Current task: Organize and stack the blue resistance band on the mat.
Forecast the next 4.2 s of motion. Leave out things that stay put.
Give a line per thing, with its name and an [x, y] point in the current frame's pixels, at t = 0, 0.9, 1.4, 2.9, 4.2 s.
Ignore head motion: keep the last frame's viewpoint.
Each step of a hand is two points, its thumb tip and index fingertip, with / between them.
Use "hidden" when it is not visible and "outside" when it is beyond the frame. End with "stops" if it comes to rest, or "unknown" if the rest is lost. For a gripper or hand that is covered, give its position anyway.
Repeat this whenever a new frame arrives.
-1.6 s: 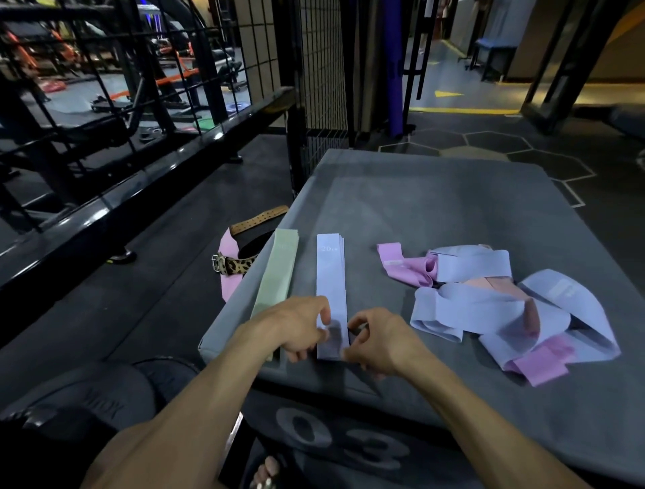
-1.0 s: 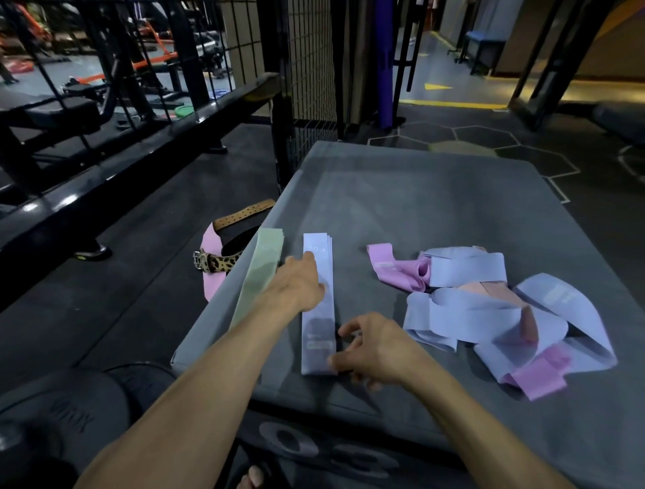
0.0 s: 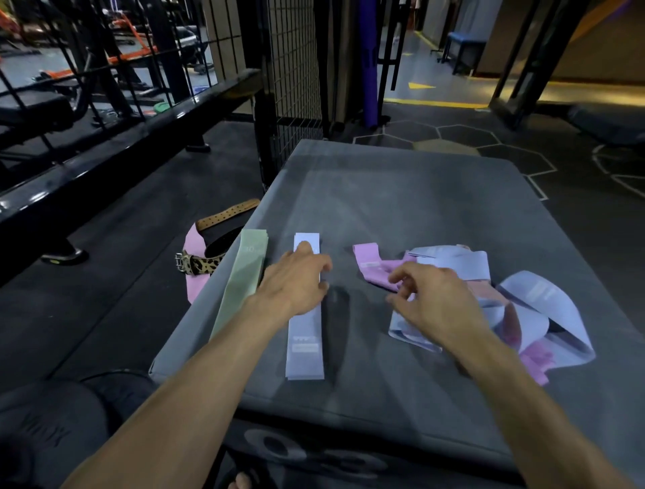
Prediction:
blue resistance band: [413, 328] [405, 303] [415, 284] [322, 281] [290, 288]
left hand: [326, 279]/[328, 268] [395, 256]/[418, 245] [384, 216]/[393, 212] [285, 312]/[292, 307] [315, 357]/[328, 346]
right hand: [392, 296]/[390, 282] [418, 257]/[409, 259] [421, 226]/[372, 244] [393, 221]/[390, 222] [306, 237]/[302, 237]

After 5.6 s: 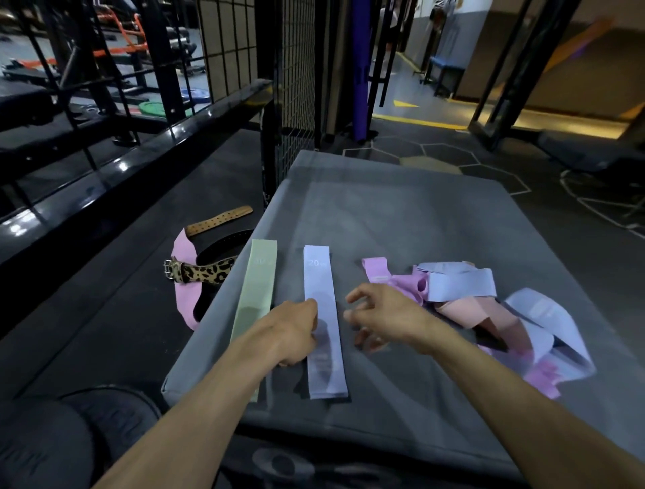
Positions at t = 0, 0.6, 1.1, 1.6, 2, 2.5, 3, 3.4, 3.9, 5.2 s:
blue resistance band: [459, 282] [442, 283] [465, 216] [443, 332] [414, 330] [380, 291] [357, 276] [351, 283] [337, 300] [322, 318]
left hand: [309, 333]/[309, 328] [322, 322]/[322, 323] [334, 297]/[335, 298] [356, 247]/[366, 255] [365, 280]/[372, 275] [320, 239]/[321, 238] [274, 247]/[272, 246] [268, 244]/[264, 230] [294, 214]/[290, 214] [326, 241]/[321, 244]
right hand: [348, 315]/[346, 305] [449, 288]/[444, 283] [492, 200]/[494, 198] [386, 261]/[388, 261] [370, 278]/[373, 284] [383, 299]/[371, 303] [413, 295]/[408, 297] [428, 297]/[424, 294] [394, 366]/[391, 354] [330, 364]/[344, 369]

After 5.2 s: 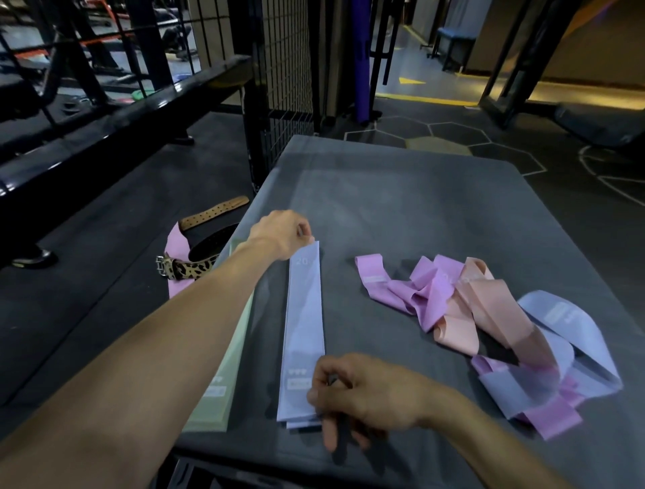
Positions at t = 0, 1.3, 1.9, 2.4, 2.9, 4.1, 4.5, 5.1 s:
blue resistance band: [303, 331] [308, 340] [307, 342] [312, 361] stops
blue resistance band: [572, 335] [572, 335] [572, 335] [572, 335] [555, 341] [522, 321] [465, 353] [409, 349]
left hand: [313, 239]/[307, 243] [292, 368]/[285, 355] [298, 387]/[298, 384] [340, 361]/[338, 362] [405, 350]/[403, 355] [468, 276]/[472, 311] [450, 260]/[462, 252] [406, 240]/[427, 242]
right hand: [307, 392]/[323, 397] [342, 385]/[334, 400] [336, 393]/[332, 401] [469, 315]/[461, 317] [562, 322]/[571, 338] [513, 273]/[504, 271] [480, 342]/[447, 291] [429, 383]/[394, 360]

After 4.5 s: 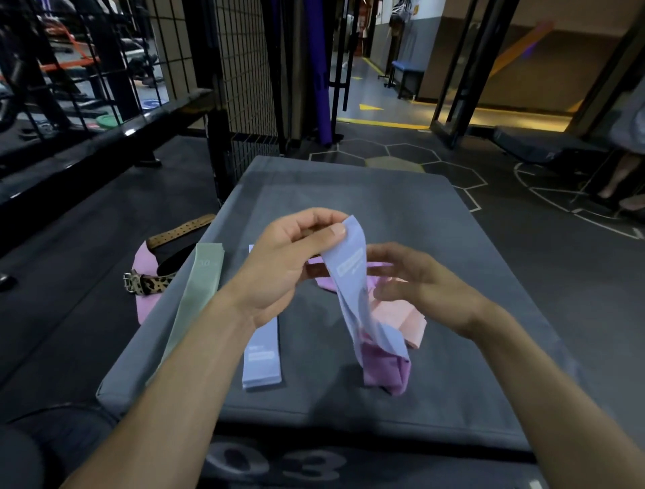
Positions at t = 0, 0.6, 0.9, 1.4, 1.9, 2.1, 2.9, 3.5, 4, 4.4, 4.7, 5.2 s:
blue resistance band: [355, 292] [324, 299] [321, 312] [318, 296] [320, 286] [301, 286] [300, 281] [247, 271] [245, 287] [247, 292] [249, 297] [253, 294]
purple resistance band: [385, 368] [385, 368] [352, 309] [405, 273] [387, 284] [387, 284] [387, 284] hidden hidden hidden hidden hidden
left hand: [344, 232]/[352, 226] [321, 223]/[333, 223] [324, 238]/[335, 243] [311, 217]/[321, 215] [296, 203]/[309, 201] [241, 202]/[252, 198] [216, 282]/[230, 274] [249, 339]/[256, 333] [265, 353]/[273, 347] [266, 366]/[273, 359] [262, 366]/[273, 362] [258, 351]/[262, 350]
right hand: [377, 293]/[357, 262] [361, 345]/[334, 329] [371, 306]/[361, 305] [445, 251]/[441, 259] [333, 274]/[312, 288] [329, 318]/[332, 324] [371, 241]/[373, 236] [279, 212]/[279, 208] [250, 243]/[250, 242] [253, 248]/[251, 246] [254, 246]/[251, 245] [248, 246]/[259, 240]

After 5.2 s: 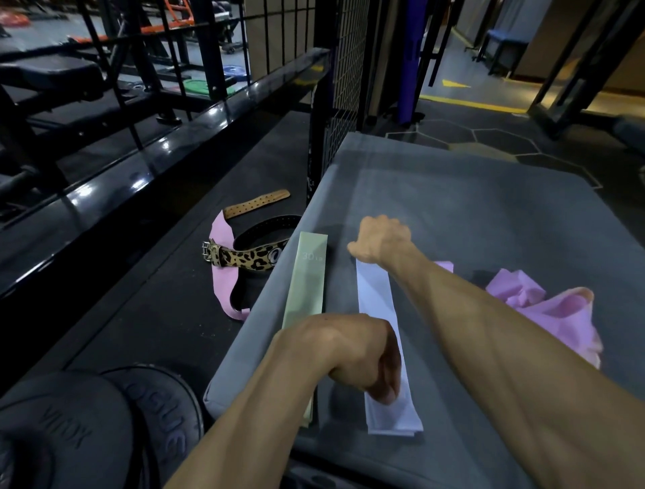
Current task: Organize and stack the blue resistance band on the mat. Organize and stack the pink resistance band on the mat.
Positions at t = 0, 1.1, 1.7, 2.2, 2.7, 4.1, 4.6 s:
blue resistance band: [381, 311] [390, 337] [402, 329] stops
bunch of purple resistance bands: [532, 302] [532, 302] [532, 302] [540, 312] outside outside outside
pink resistance band: hidden hidden hidden hidden [634, 380] [644, 355] outside
left hand: [393, 392]/[395, 389] [370, 355]/[376, 342] [372, 351]/[376, 345] [468, 333]/[463, 325] [483, 318]/[494, 312] [594, 397]/[592, 396] outside
right hand: [358, 242]/[368, 236] [385, 350]/[397, 341] [451, 323]/[450, 299] [554, 332]/[587, 341] outside outside outside

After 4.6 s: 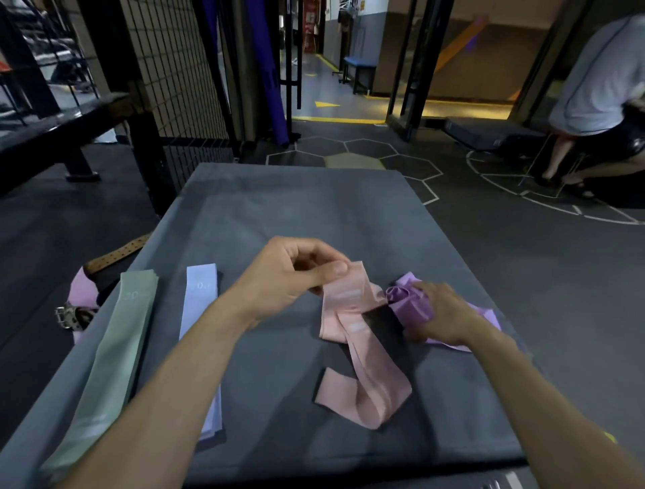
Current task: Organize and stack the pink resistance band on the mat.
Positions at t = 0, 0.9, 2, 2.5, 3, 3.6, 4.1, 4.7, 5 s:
bunch of purple resistance bands: [423, 308] [434, 318] stops
pink resistance band: [348, 294] [249, 276] [225, 294] [246, 290] [263, 292] [269, 308] [260, 324] [252, 324] [254, 314]
left hand: [344, 269]/[349, 267] [184, 182]/[200, 197] [121, 214]/[136, 225] [132, 254]/[141, 251] [148, 283]/[169, 283] [253, 374]/[265, 369] [269, 398]/[276, 390] [270, 393]/[274, 387] [273, 370]/[275, 366]
right hand: [407, 340]/[407, 301] [298, 350]/[290, 339] [307, 276]/[280, 303] [322, 295]/[329, 296] [338, 277]/[343, 279] [281, 248]/[283, 245] [261, 265]/[255, 263] [275, 267]/[268, 268] [336, 312]/[333, 303]

